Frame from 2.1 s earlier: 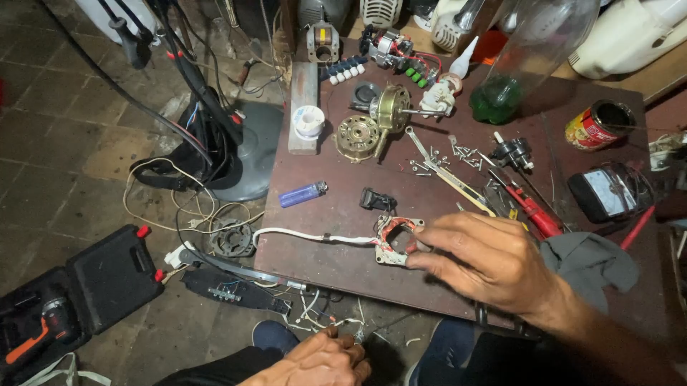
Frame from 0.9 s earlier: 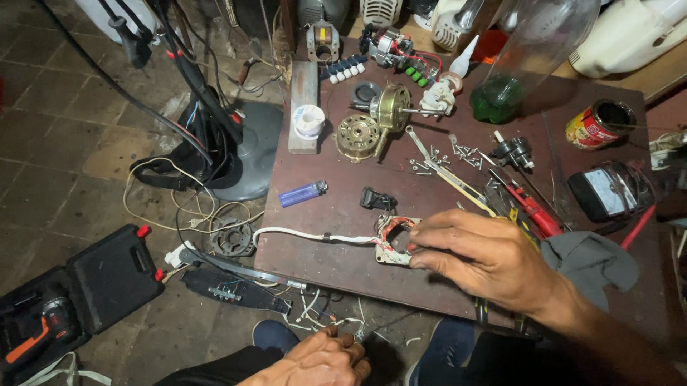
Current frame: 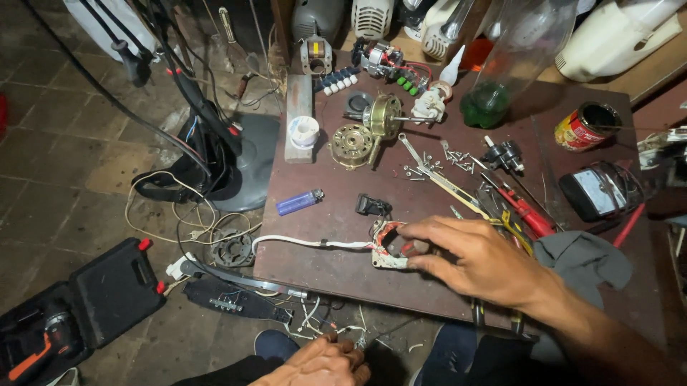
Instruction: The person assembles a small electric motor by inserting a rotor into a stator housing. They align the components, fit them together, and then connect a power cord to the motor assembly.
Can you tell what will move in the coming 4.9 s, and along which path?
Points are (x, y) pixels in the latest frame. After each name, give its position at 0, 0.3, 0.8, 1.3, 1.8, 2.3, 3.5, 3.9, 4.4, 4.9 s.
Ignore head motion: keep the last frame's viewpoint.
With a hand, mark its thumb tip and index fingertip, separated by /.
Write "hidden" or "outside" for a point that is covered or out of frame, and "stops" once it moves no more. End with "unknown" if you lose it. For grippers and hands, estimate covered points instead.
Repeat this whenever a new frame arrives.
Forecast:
left hand: (367, 382)/(357, 382) (364, 380)/(356, 383) (362, 377)/(356, 384) (361, 375)/(355, 382) (364, 380)/(356, 382) (358, 369)/(353, 379) (361, 378)/(356, 383) outside/(358, 382) (360, 378)/(356, 379) (351, 378)/(351, 379)
right hand: (411, 264)/(398, 231) (408, 261)/(404, 224) (412, 262)/(410, 213) stops

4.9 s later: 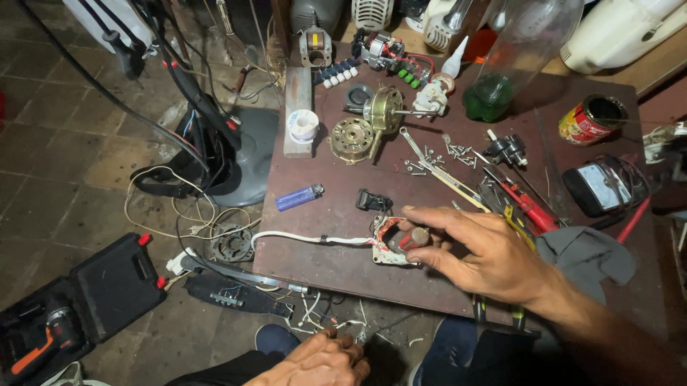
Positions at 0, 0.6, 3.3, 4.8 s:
red and grey screwdriver with round metal end cap: (412, 239) (410, 229) (411, 217) (423, 229)
left hand: (351, 374)/(351, 374) (354, 363)/(355, 362) (332, 337)/(311, 343) (344, 323)/(307, 355)
right hand: (413, 258)/(409, 210) (410, 245)/(411, 211) (416, 229)/(410, 183) (418, 254)/(418, 199)

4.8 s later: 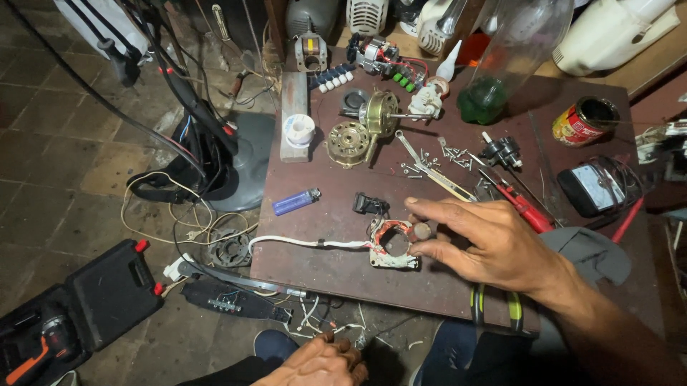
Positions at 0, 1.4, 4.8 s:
left hand: (342, 327)/(305, 360) (337, 333)/(318, 344) (353, 370)/(350, 374)

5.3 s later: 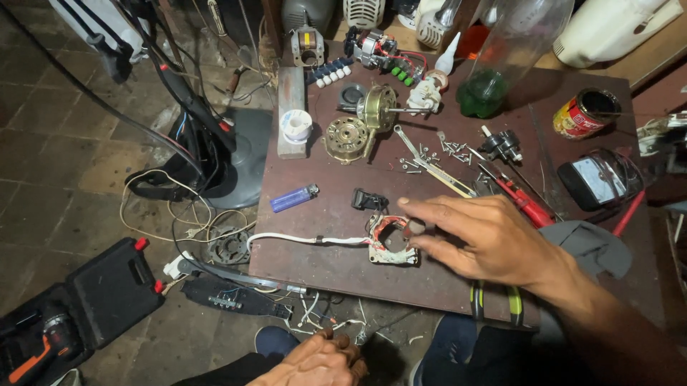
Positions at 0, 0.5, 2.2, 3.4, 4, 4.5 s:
left hand: (333, 329)/(326, 330) (334, 327)/(329, 329) (349, 361)/(349, 368) (327, 358)/(334, 341) stops
right hand: (414, 245)/(403, 203) (412, 240)/(401, 216) (522, 207)/(532, 174) (433, 319)/(403, 246) (427, 312)/(403, 239) (427, 312)/(403, 240)

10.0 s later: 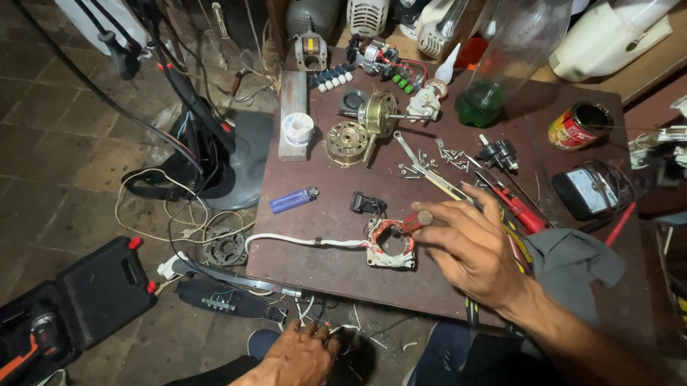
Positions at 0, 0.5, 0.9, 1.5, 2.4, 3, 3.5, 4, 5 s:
right hand: (424, 238)/(420, 238) (409, 243)/(424, 195) (417, 245)/(429, 191) (421, 250)/(431, 190) (417, 252)/(428, 195) (415, 252)/(427, 196) (413, 248)/(422, 196) (413, 251)/(423, 194) (413, 248)/(426, 192)

